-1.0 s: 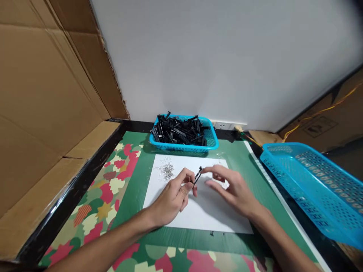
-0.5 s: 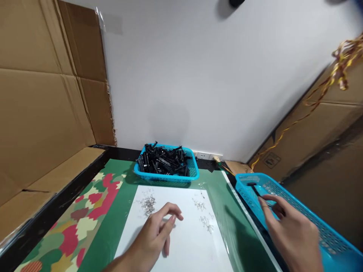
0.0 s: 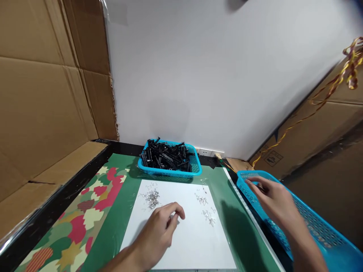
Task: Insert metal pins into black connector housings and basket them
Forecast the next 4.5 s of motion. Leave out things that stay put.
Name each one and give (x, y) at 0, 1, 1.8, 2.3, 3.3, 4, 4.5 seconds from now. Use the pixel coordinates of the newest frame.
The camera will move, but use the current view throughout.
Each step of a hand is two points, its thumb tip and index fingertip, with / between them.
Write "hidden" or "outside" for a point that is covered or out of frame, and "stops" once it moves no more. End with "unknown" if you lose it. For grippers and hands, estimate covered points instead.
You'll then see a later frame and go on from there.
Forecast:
slim black connector housing: (261, 188) (185, 180) (182, 212) (180, 204) (180, 203) (181, 207) (181, 203)
thin metal rod tool: hidden hidden (199, 190) (200, 184) (194, 205) (196, 220) (198, 233)
left hand: (178, 212)/(183, 221) (173, 201)/(172, 189) (182, 217)/(184, 214) (175, 201)/(178, 199) (181, 207)/(183, 207) (182, 205)/(183, 209) (184, 208)/(184, 209)
right hand: (246, 181)/(246, 184) (190, 179)/(188, 181) (196, 192)/(196, 191) (197, 188)/(198, 192) (185, 202)/(186, 208) (184, 206)/(185, 213) (189, 212)/(184, 212)

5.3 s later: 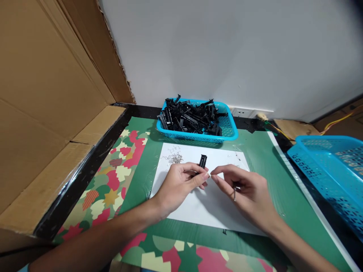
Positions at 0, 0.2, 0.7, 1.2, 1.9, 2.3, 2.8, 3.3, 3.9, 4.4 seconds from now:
slim black connector housing: (202, 164) (202, 163) (207, 163) (210, 169) (210, 198) (212, 205) (214, 205) (221, 194) (208, 177) (211, 177)
thin metal rod tool: (235, 193) (234, 190) (243, 192) (245, 175) (249, 200) (246, 207) (244, 208) (252, 205) (234, 192) (224, 175)
left hand: (216, 173)/(211, 175) (215, 174)/(211, 177) (210, 169)/(207, 157) (217, 180)/(214, 168) (209, 174)/(219, 190) (212, 178)/(213, 201) (214, 179)/(215, 201) (215, 179)/(220, 189) (210, 175)/(207, 176) (209, 181)/(211, 174)
right hand: (215, 176)/(212, 178) (213, 176)/(212, 180) (226, 172)/(225, 172) (226, 164)/(226, 170) (223, 183)/(221, 186) (219, 187)/(217, 189) (219, 187)/(218, 191) (220, 184)/(213, 179) (220, 179)/(217, 183) (224, 175)/(216, 176)

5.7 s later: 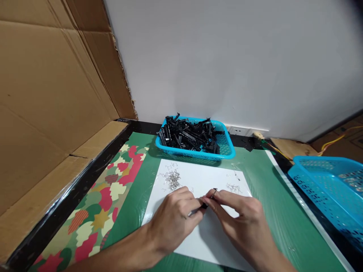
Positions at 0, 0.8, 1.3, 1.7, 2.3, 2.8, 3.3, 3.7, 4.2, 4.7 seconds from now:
slim black connector housing: (204, 205) (174, 166) (172, 173) (177, 177) (190, 194) (188, 195) (189, 197) (189, 197) (189, 193) (193, 178)
thin metal rod tool: (213, 193) (198, 180) (197, 186) (200, 187) (206, 197) (213, 209) hidden hidden hidden (215, 192)
left hand: (202, 208)/(205, 213) (170, 161)/(170, 160) (170, 160)/(172, 162) (176, 162)/(179, 164) (190, 177)/(196, 181) (189, 178)/(195, 186) (191, 181)/(198, 190) (191, 181)/(197, 191) (189, 178)/(195, 184) (186, 173)/(188, 171)
right hand: (208, 197)/(206, 207) (193, 185)/(192, 185) (194, 189)/(192, 189) (196, 191)/(194, 193) (193, 211)/(194, 220) (196, 208)/(194, 216) (194, 213)/(195, 224) (194, 215)/(196, 225) (192, 210)/(191, 208) (201, 188)/(201, 176)

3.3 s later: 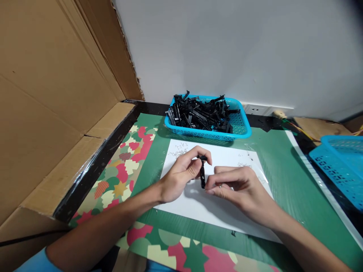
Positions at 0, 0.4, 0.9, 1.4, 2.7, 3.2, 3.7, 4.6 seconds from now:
slim black connector housing: (202, 172) (202, 172) (202, 169) (203, 155) (214, 173) stops
thin metal rod tool: hidden hidden hidden (228, 169) (237, 156) (235, 158) stops
left hand: (205, 157)/(212, 166) (205, 157)/(210, 167) (202, 155)/(207, 161) (199, 150)/(201, 149) (211, 179)/(219, 180) (207, 177)/(220, 177) stops
right hand: (206, 186)/(207, 196) (206, 188)/(208, 197) (204, 184)/(202, 183) (214, 165)/(214, 154) (234, 152)/(230, 161) (232, 158)/(227, 165) (232, 157)/(226, 161) (230, 159)/(226, 164)

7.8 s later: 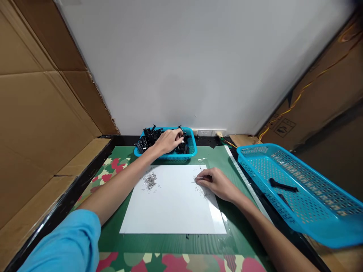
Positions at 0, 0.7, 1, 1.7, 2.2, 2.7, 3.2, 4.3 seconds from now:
wide black connector housing: hidden (175, 184) (177, 190) (177, 189) (178, 190) (178, 192) stops
thin metal rod tool: (201, 178) (200, 175) (184, 181) (186, 192) (187, 195) (196, 185) (192, 188) (191, 189)
left hand: (183, 138)/(183, 137) (173, 175)/(175, 178) (178, 186)/(183, 190) (179, 188)/(186, 191) (180, 189)/(186, 194) (177, 189)/(185, 179) (176, 188)/(185, 182) (179, 191)/(184, 183)
right hand: (198, 181)/(197, 183) (195, 178)/(198, 183) (183, 182)/(184, 187) (188, 189)/(181, 188) (188, 191)/(182, 190) (192, 186)/(189, 187) (191, 187)/(187, 188) (190, 186)/(186, 187)

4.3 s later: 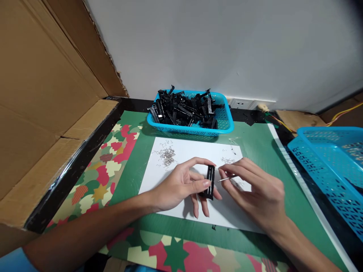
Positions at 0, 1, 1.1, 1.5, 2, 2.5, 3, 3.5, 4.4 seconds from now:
wide black connector housing: (210, 183) (203, 163) (205, 163) (203, 180) (209, 191) (209, 187) (212, 194) (212, 194) (208, 168)
thin metal rod tool: (227, 178) (229, 178) (230, 176) (222, 176) (221, 175) (215, 178) (215, 179) (215, 180) (257, 166)
left hand: (214, 182)/(216, 167) (208, 172)/(205, 160) (212, 177)/(207, 161) (211, 186)/(209, 175) (208, 187)/(204, 177) (217, 192)/(206, 179) (212, 192)/(206, 180) (212, 193)/(207, 182) (212, 176)/(212, 175)
right hand: (224, 174)/(221, 174) (219, 177)/(219, 183) (218, 176)/(219, 183) (212, 177)/(213, 184) (215, 176)/(214, 185) (217, 178)/(214, 186) (215, 180)/(217, 190) (214, 180)/(214, 189) (246, 163)/(229, 160)

